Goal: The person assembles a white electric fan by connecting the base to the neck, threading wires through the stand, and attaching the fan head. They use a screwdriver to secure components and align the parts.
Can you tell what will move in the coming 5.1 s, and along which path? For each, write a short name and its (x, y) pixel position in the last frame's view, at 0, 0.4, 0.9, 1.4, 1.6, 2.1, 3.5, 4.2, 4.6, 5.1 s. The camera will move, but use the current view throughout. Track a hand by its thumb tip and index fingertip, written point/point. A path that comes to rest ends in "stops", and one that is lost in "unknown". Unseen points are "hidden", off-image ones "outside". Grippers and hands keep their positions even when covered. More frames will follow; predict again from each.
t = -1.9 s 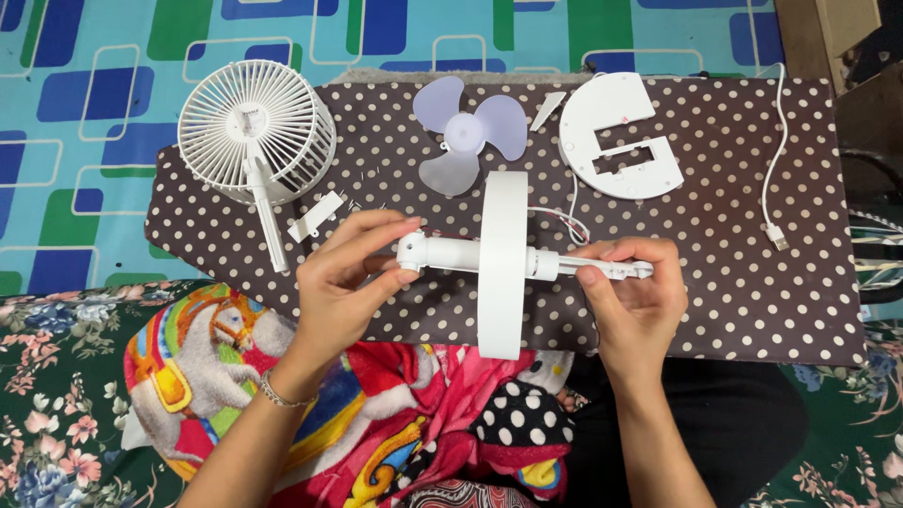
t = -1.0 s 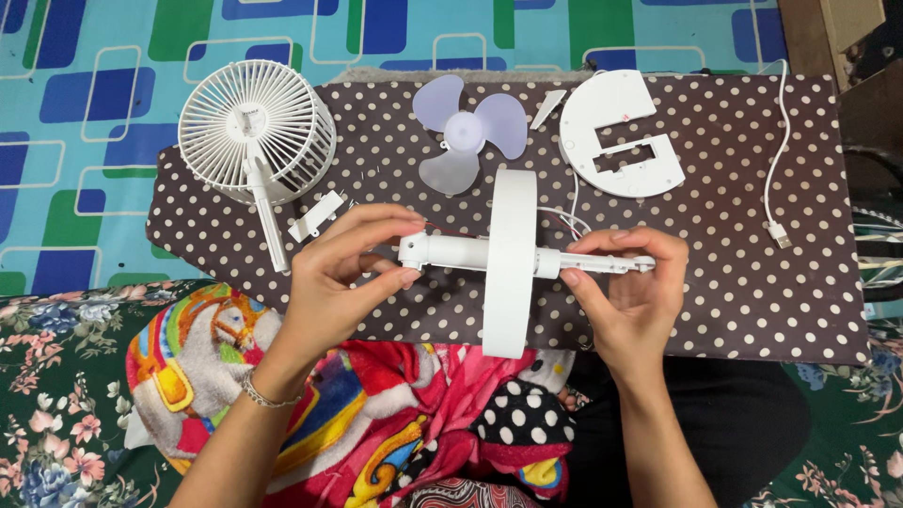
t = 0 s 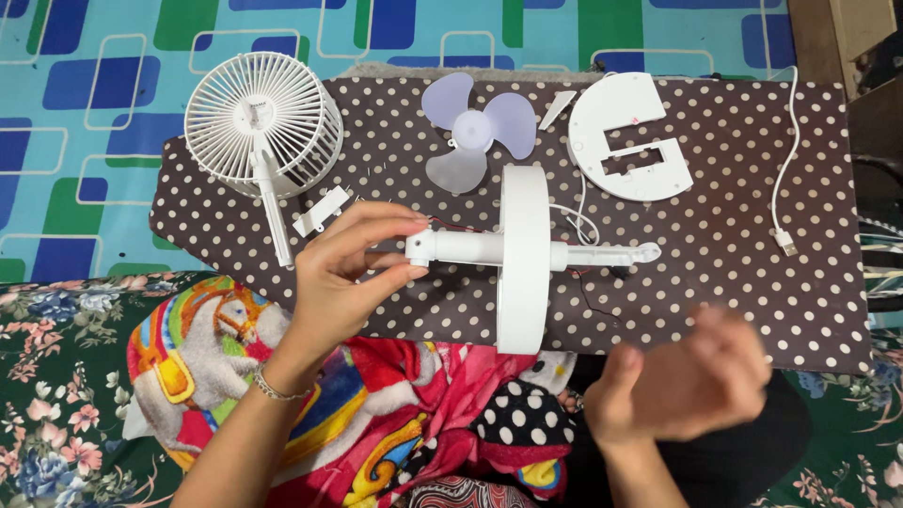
white round fan base with stand and wires: (523, 257) (513, 259) (477, 269) (462, 264) (466, 267) (494, 247) (470, 250) (485, 253) stops
left hand: (416, 270)/(419, 226) (413, 275)/(413, 229) (435, 276)/(431, 226) (429, 270)/(417, 214) (428, 275)/(420, 224) (419, 268)/(404, 221) (442, 273)/(424, 232) (448, 275)/(431, 231) stops
right hand: (626, 340)/(708, 339) (573, 284)/(613, 252) (449, 283)/(441, 235) (451, 272)/(443, 238) (460, 277)/(449, 245) (561, 254)/(554, 211) (560, 241)/(565, 230) (666, 251)/(676, 243) (681, 229)/(670, 218) (602, 272)/(599, 257)

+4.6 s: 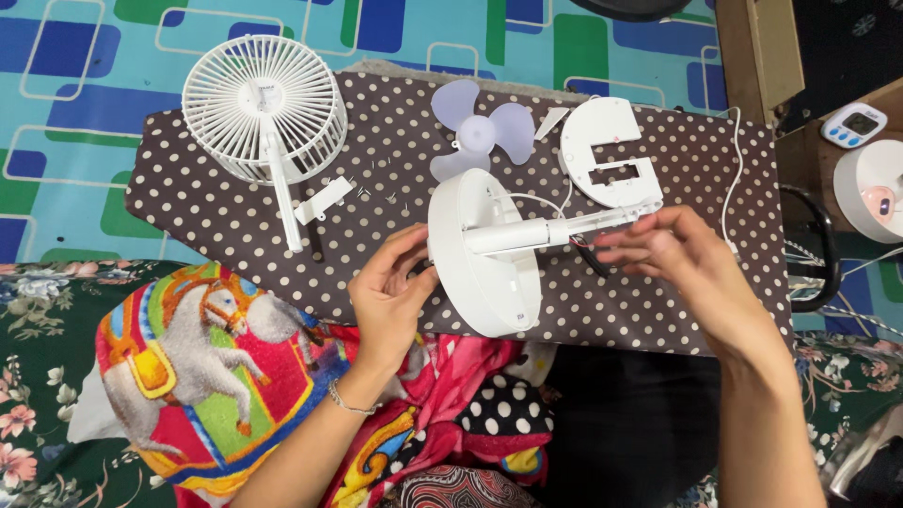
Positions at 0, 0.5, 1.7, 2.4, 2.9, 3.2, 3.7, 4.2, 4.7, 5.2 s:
white round fan base with stand and wires: (484, 250) (483, 251) (480, 252) (460, 252) (459, 252) (448, 265) (472, 250) (456, 264) (464, 266) (472, 274)
white fan head grille: (264, 109) (264, 109) (264, 109) (264, 109) (264, 109) (264, 109) (274, 97) (290, 27) (775, 158) (708, 196)
long white plastic neck half: (284, 196) (284, 196) (284, 196) (284, 196) (284, 196) (284, 196) (309, 194) (348, 178) (673, 305) (614, 279)
left hand: (440, 271)/(425, 229) (441, 276)/(428, 234) (432, 277)/(411, 234) (455, 266)/(448, 222) (514, 254)/(506, 201) (542, 237)/(543, 218) (554, 242)/(560, 222) (542, 239)/(541, 220) (535, 224)/(534, 207) (540, 228)/(544, 202)
right hand: (655, 235)/(638, 227) (582, 271)/(574, 259) (609, 197)/(599, 186) (571, 201)/(562, 189) (570, 200)/(561, 187) (557, 202)/(549, 182) (277, 168)/(308, 137) (322, 133)/(343, 79) (674, 264)/(816, 240) (610, 264)/(671, 227)

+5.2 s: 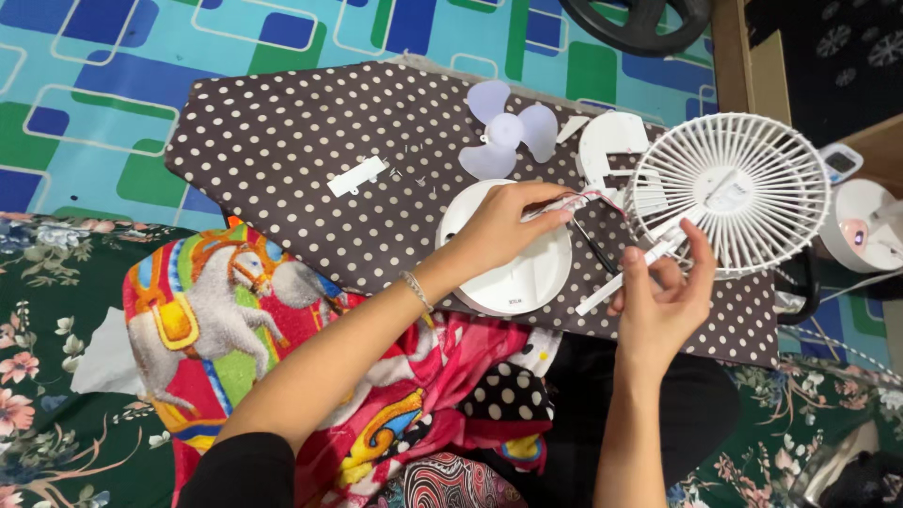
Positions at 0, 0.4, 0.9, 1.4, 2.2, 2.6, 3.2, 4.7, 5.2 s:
white round fan base with stand and wires: (505, 250) (524, 251) (537, 245) (547, 241) (556, 256) (556, 256) (556, 256) (512, 258) (511, 254)
white fan head grille: (728, 195) (747, 198) (687, 196) (661, 209) (756, 178) (686, 134) (618, 70) (741, 198) (749, 209)
long white plastic neck half: (635, 268) (612, 257) (597, 258) (598, 260) (633, 302) (650, 260) (658, 267) (644, 278) (644, 278)
left hand: (569, 215)/(574, 193) (569, 209)/(587, 178) (572, 211)/(569, 194) (573, 223)/(573, 210) (675, 256)/(633, 175) (639, 219)/(621, 181) (586, 151)/(595, 141) (584, 265)/(565, 229) (603, 244)/(604, 238)
right hand: (633, 253)/(691, 223) (606, 258)/(671, 230) (605, 256)/(654, 221) (592, 261)/(631, 234) (638, 306)/(694, 264) (648, 277)/(668, 249) (649, 259)/(678, 244) (713, 268)/(725, 235) (715, 279)/(728, 245)

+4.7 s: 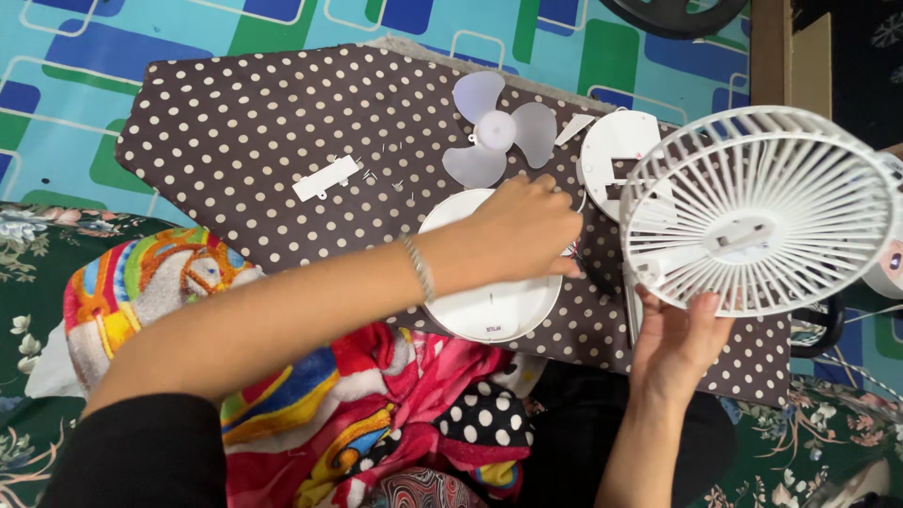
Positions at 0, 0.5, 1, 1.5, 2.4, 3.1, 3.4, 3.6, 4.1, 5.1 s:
white fan head grille: (755, 214) (764, 229) (746, 220) (708, 227) (691, 233) stops
long white plastic neck half: (631, 303) (631, 303) (631, 303) (631, 303) (626, 317) (619, 269) (612, 259) (606, 252) (586, 248) (587, 246)
left hand: (569, 279)/(552, 238) (590, 260)/(593, 253) (589, 227)/(581, 218) (592, 218)/(582, 213) (579, 267)/(570, 244) (592, 240)/(586, 229) (584, 239)/(586, 217) (580, 229)/(579, 208) (552, 241)/(563, 205) (536, 243)/(557, 217)
right hand: (713, 298)/(732, 255) (713, 312)/(734, 267) (734, 282)/(748, 277) (736, 282)/(742, 286) (619, 318)/(646, 291) (596, 265)/(642, 254) (583, 259)/(628, 243) (582, 254)/(626, 236) (578, 250)/(619, 233) (576, 247)/(624, 230)

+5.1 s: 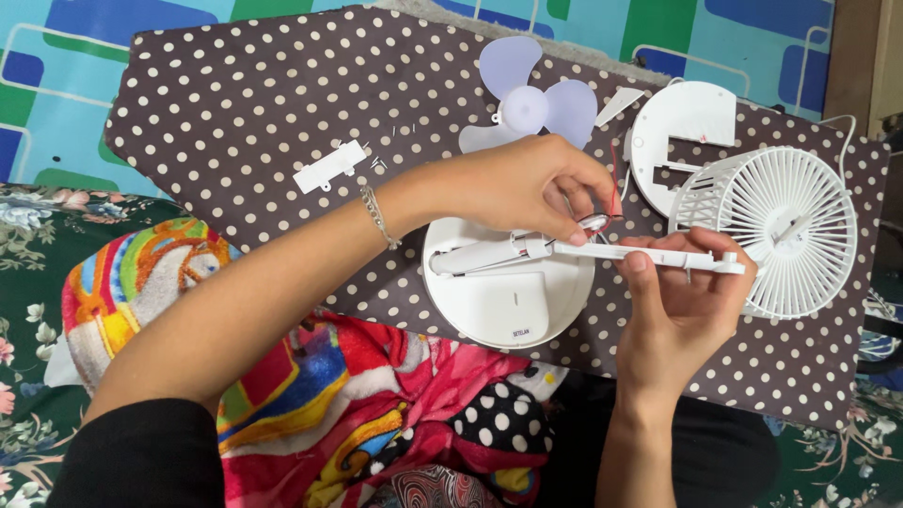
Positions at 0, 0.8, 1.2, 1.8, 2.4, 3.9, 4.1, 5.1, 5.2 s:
white round fan base with stand and wires: (509, 262) (511, 266) (522, 270) (535, 269) (542, 270) (562, 271) (557, 272) (568, 272) (568, 272)
long white plastic neck half: (646, 255) (642, 245) (649, 258) (658, 268) (656, 254) (672, 263) (679, 259) (697, 260) (691, 257)
left hand: (583, 247)/(611, 214) (586, 247)/(606, 221) (619, 252)/(613, 234) (646, 230)/(643, 224) (653, 234)/(660, 217) (626, 229)/(636, 204) (617, 252)/(627, 212) (614, 235)/(627, 209) (613, 234)/(626, 209)
right hand: (632, 254)/(695, 236) (618, 243)/(677, 214) (622, 259)/(689, 230) (626, 271)/(688, 258) (629, 256)/(679, 234) (625, 230)/(619, 227) (628, 227)/(624, 226) (707, 246)/(712, 231) (698, 245)/(702, 230)

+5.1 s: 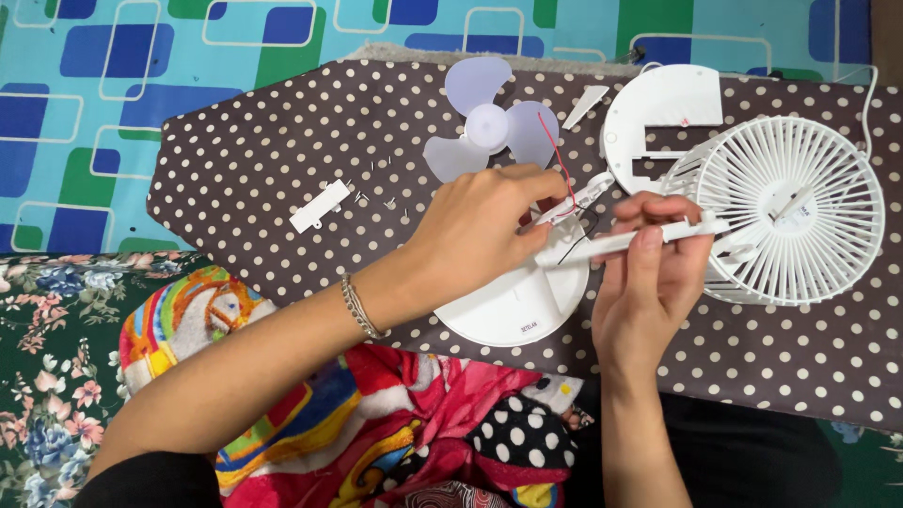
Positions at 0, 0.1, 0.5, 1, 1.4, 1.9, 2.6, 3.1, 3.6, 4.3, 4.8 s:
white round fan base with stand and wires: (508, 268) (507, 269) (508, 268) (495, 268) (478, 275) (467, 270) (466, 263) (468, 264) (470, 265) (480, 265) (480, 271)
long white plastic neck half: (628, 241) (626, 239) (620, 251) (600, 235) (576, 236) (568, 237) (568, 231) (555, 222) (566, 230) (556, 236) (556, 236)
left hand: (548, 227)/(558, 201) (547, 226)/(557, 200) (556, 229)/(556, 205) (552, 226)/(557, 208) (519, 237)/(547, 209) (483, 255)/(492, 237) (491, 250)/(498, 235) (491, 248)/(498, 233) (491, 250)/(500, 236) (507, 221)/(515, 212) (537, 244)/(562, 213)
right hand: (646, 226)/(655, 209) (641, 226)/(648, 210) (622, 242)/(640, 238) (603, 219)/(615, 214) (587, 218)/(604, 190) (595, 219)/(601, 202) (577, 213)/(632, 160) (569, 205)/(600, 172) (575, 216)/(615, 181) (565, 226)/(592, 190) (567, 226)/(591, 185)

